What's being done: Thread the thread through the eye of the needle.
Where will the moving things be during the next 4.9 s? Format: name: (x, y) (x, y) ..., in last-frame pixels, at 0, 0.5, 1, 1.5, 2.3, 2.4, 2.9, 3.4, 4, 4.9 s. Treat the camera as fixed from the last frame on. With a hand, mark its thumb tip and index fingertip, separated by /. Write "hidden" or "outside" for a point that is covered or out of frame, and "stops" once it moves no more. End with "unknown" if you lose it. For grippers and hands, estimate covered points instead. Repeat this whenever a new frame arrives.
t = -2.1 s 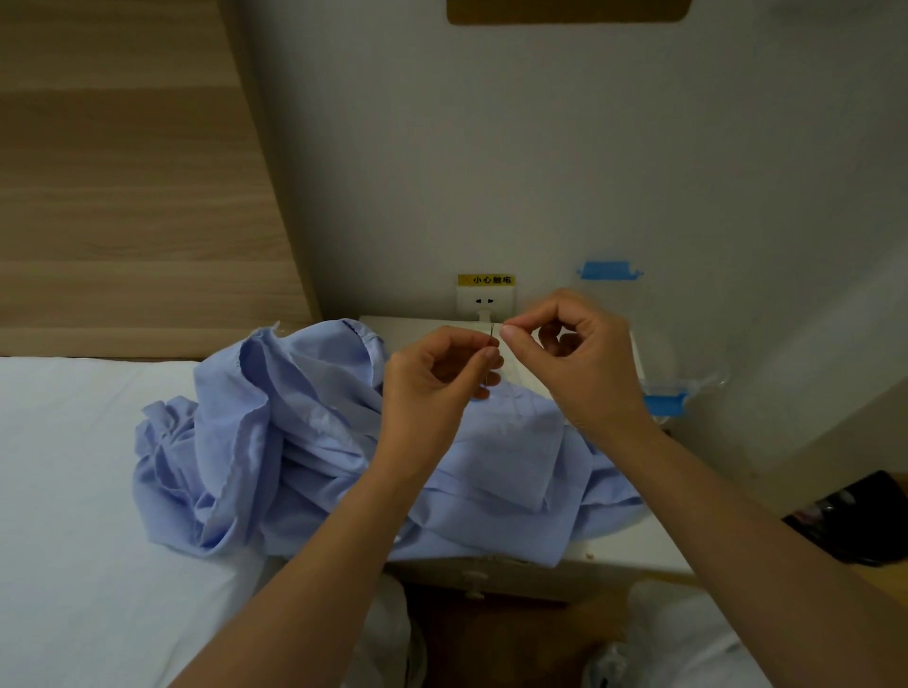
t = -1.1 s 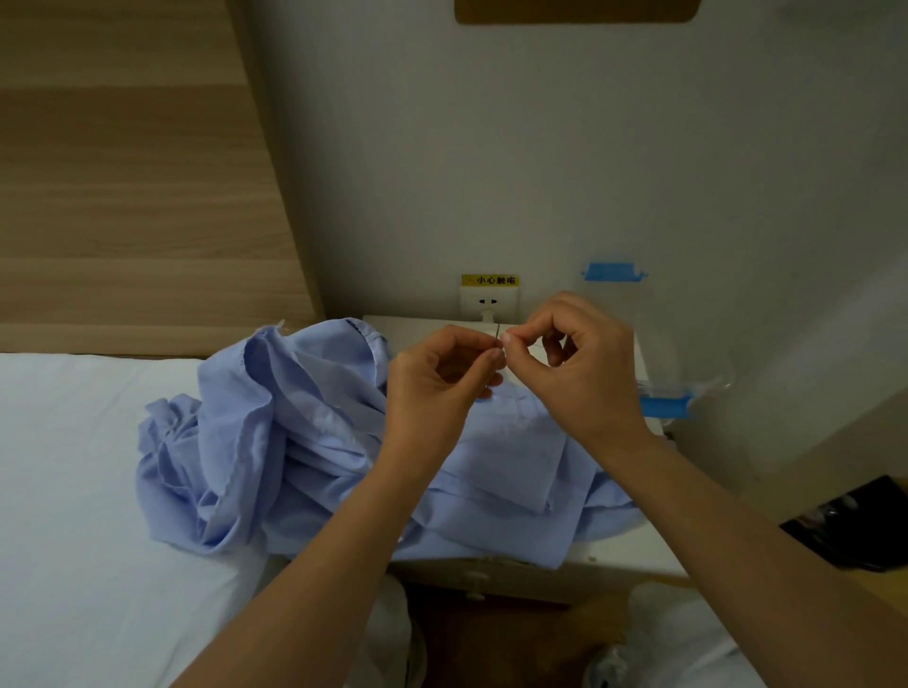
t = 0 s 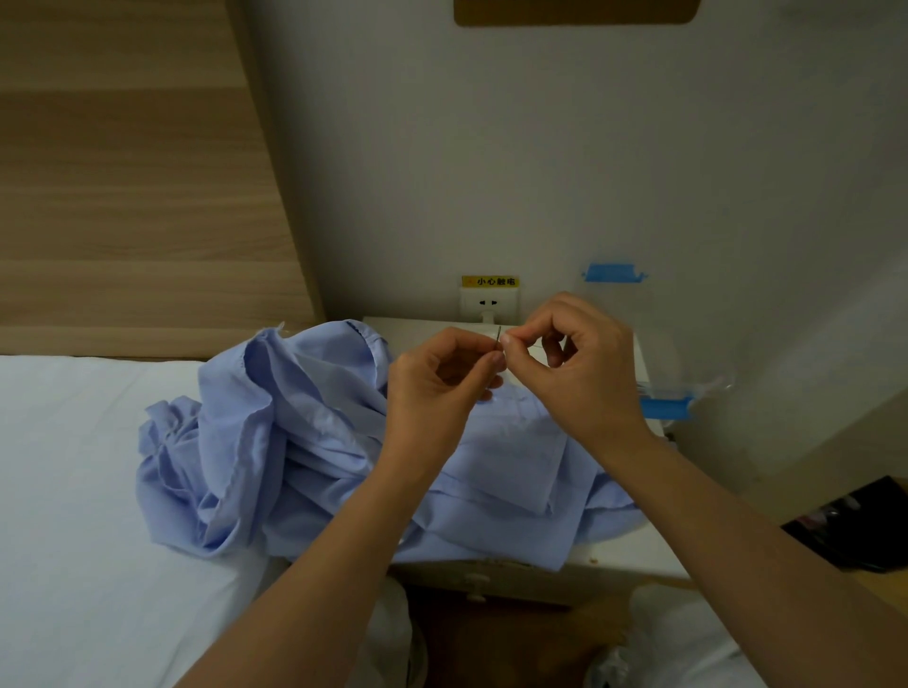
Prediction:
sewing needle: (499, 335) (499, 335) (500, 335) (499, 336) (500, 337) (500, 337) (500, 336) (500, 336) (500, 338) (493, 357)
left hand: (495, 357)/(497, 347) (493, 356)/(496, 348) (496, 355)/(500, 348) (496, 356)/(501, 348) (495, 357)/(499, 349) (495, 357)/(500, 348) (495, 357)/(500, 348) (495, 356)/(500, 349) (495, 356)/(499, 347) (484, 343)/(489, 329)
right hand: (510, 329)/(521, 344) (510, 329)/(521, 343) (511, 326)/(523, 343) (510, 330)/(522, 343) (510, 331)/(523, 345) (511, 331)/(523, 345) (511, 329)/(521, 343) (508, 329)/(521, 342) (508, 330)/(517, 340) (501, 334)/(505, 334)

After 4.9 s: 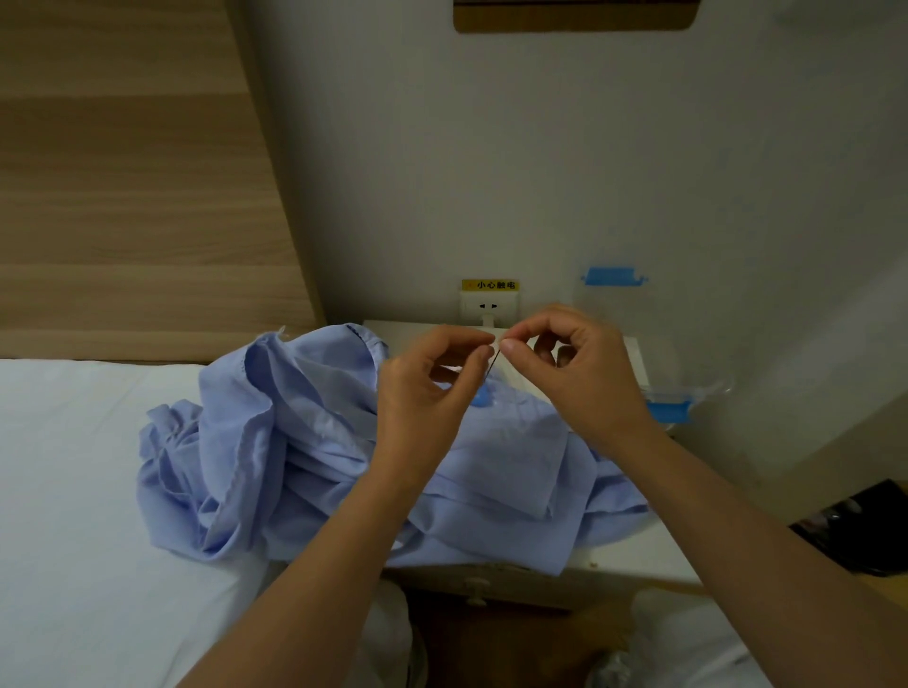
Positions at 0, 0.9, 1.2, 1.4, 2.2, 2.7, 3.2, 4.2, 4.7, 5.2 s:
sewing needle: (492, 362) (482, 370) hidden hidden hidden (506, 336) hidden hidden hidden (372, 304)
white sewing thread: (497, 345) (479, 355) (481, 355) (482, 352) (493, 346) (487, 344) (476, 357) (484, 347) (459, 373) (439, 337)
left hand: (484, 348)/(489, 333) (465, 340)/(474, 345) (470, 336)/(477, 346) (471, 334)/(480, 341) (482, 345)/(491, 350) (463, 349)/(473, 354) (439, 340)/(437, 348) (471, 347)/(477, 343) (414, 317)/(422, 328) (414, 315)/(420, 321)
right hand: (501, 339)/(504, 339) (487, 363)/(485, 369) (489, 360)/(490, 367) (490, 356)/(481, 356) (501, 343)/(496, 354) (525, 313)/(515, 329) (503, 351)/(502, 365) (488, 346)/(479, 353) (493, 417)/(499, 428) (514, 382)/(504, 336)

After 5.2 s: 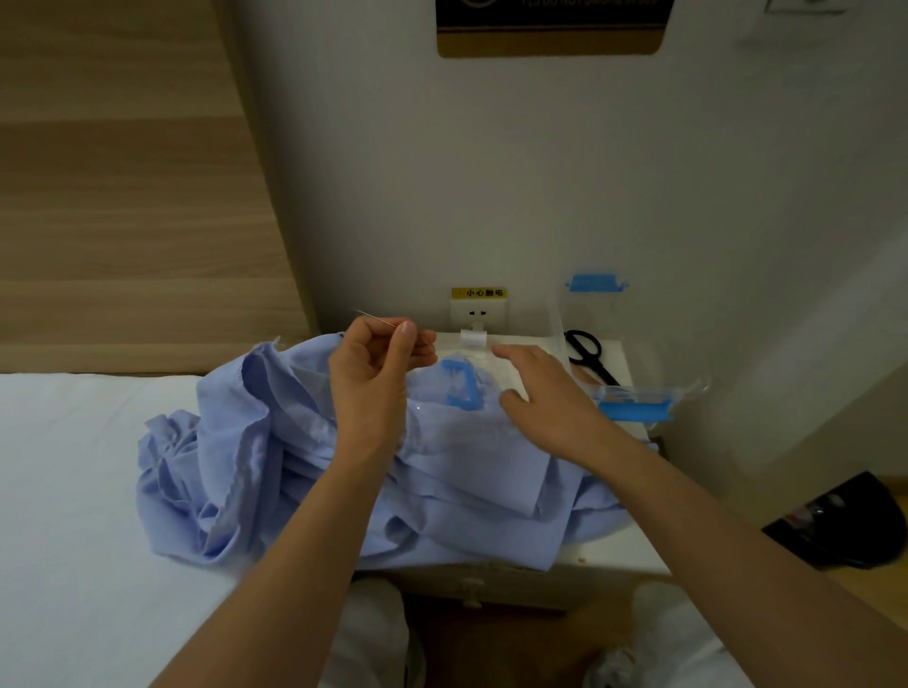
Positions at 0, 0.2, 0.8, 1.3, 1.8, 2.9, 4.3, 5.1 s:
sewing needle: (365, 314) (371, 314) (366, 310) (378, 309) (377, 308) (385, 304) (532, 316) hidden
white sewing thread: (428, 343) (451, 344) (454, 388) (448, 353) (441, 372) (442, 355) (489, 346) (488, 348)
white thread spool: (474, 339) (474, 339) (464, 338) (455, 312) stops
left hand: (405, 324)/(411, 329) (410, 326)/(414, 334) (402, 323)/(408, 327) (416, 328)/(421, 330) (413, 326)/(418, 330) (419, 328)/(425, 329) (463, 366)/(468, 369) (449, 359)/(453, 362)
right hand: (503, 385)/(492, 341) (490, 348)/(481, 334) (493, 427)/(497, 436) (463, 355)/(457, 343) (457, 403)/(458, 409) (454, 370)/(452, 376) (514, 317)/(504, 325) (527, 321)/(520, 330)

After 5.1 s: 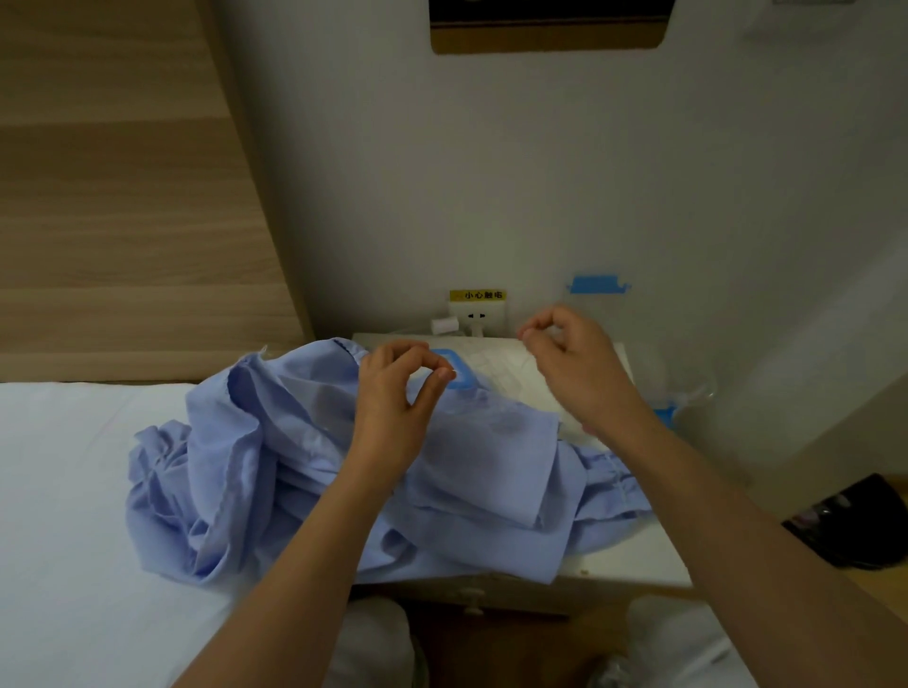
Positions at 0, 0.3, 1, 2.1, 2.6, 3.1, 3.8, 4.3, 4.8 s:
sewing needle: hidden hidden hidden hidden hidden (483, 355) (534, 373) (519, 375) (506, 342)
white sewing thread: (487, 355) (458, 378) (468, 373) (463, 377) (487, 362) (466, 380) (486, 357) (482, 352) (489, 363)
left hand: (446, 366)/(450, 369) (451, 373)/(454, 372) (454, 374)/(456, 373) (457, 375)/(454, 373) (455, 373)/(452, 371) (462, 377)/(459, 375) (448, 372)/(448, 370) (438, 356)/(455, 370) (479, 363)/(490, 362)
right hand: (526, 327)/(519, 337) (455, 371)/(463, 377) (476, 347)/(468, 337) (465, 363)/(466, 361) (518, 333)/(526, 343) (461, 372)/(467, 374) (521, 330)/(526, 344) (518, 337)/(519, 348) (496, 359)/(502, 371)

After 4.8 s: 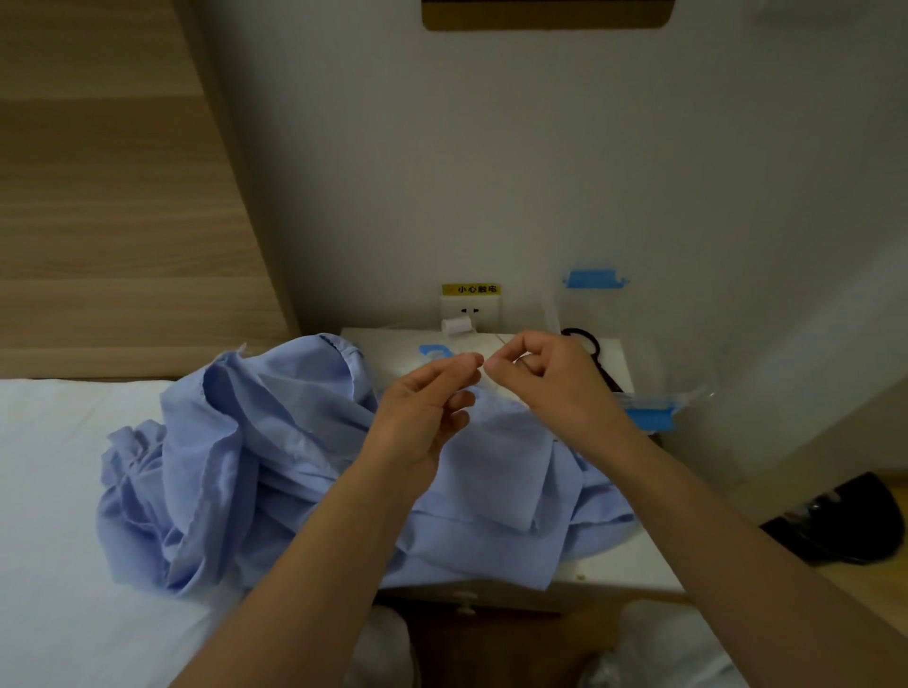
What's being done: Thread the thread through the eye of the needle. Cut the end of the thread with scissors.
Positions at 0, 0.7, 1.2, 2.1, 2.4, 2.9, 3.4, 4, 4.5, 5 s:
sewing needle: (501, 340) hidden hidden (512, 445) stops
white sewing thread: (482, 362) (451, 377) (470, 392) (468, 380) (472, 382) (474, 373) (503, 364) (547, 311) (538, 315) (536, 317)
left hand: (472, 361)/(484, 361) (410, 349)/(397, 369) (444, 357)/(448, 377) (462, 375)/(471, 387) (462, 375)/(470, 384) (463, 369)/(468, 363) (489, 349)/(491, 365) (544, 298)/(540, 308) (538, 307)/(536, 315) (536, 310)/(538, 315)
right hand: (491, 358)/(497, 370) (505, 387)/(490, 412) (496, 418)/(496, 429) (493, 369)/(461, 371) (475, 378)/(468, 373) (482, 366)/(479, 374) (551, 314)/(539, 312) (600, 363)/(597, 361) (589, 377)/(594, 385) (593, 357)/(596, 353)

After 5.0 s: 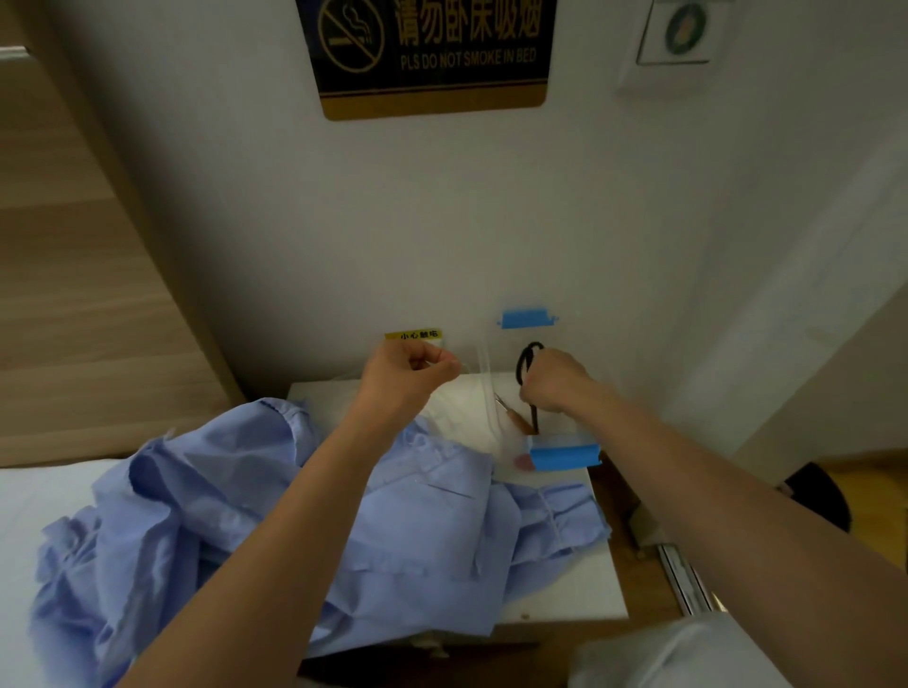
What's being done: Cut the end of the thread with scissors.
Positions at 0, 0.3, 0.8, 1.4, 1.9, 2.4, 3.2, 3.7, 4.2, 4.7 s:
white sewing thread: (460, 369) (452, 367) (433, 384) (396, 403) (392, 417) (370, 384) (389, 392) (384, 395) (404, 399) (404, 398)
black scissors: (532, 384) (545, 325) (492, 358) (460, 410) (460, 432) (492, 429) (469, 455) (457, 487) (435, 467) (429, 452)
left hand: (460, 361)/(460, 367) (445, 359)/(448, 369) (423, 378)/(427, 388) (388, 393)/(389, 408) (384, 406)/(388, 423) (359, 374)/(366, 386) (380, 387)/(383, 389) (376, 391)/(379, 394) (395, 394)/(410, 410) (395, 393)/(401, 399)
right hand: (530, 392)/(534, 387) (547, 332)/(528, 318) (488, 349)/(513, 306) (511, 374)/(488, 380) (500, 426)/(483, 405) (480, 448)/(501, 462) (448, 409)/(461, 480) (460, 444)/(477, 541) (429, 430)/(448, 522) (419, 433)/(442, 503)

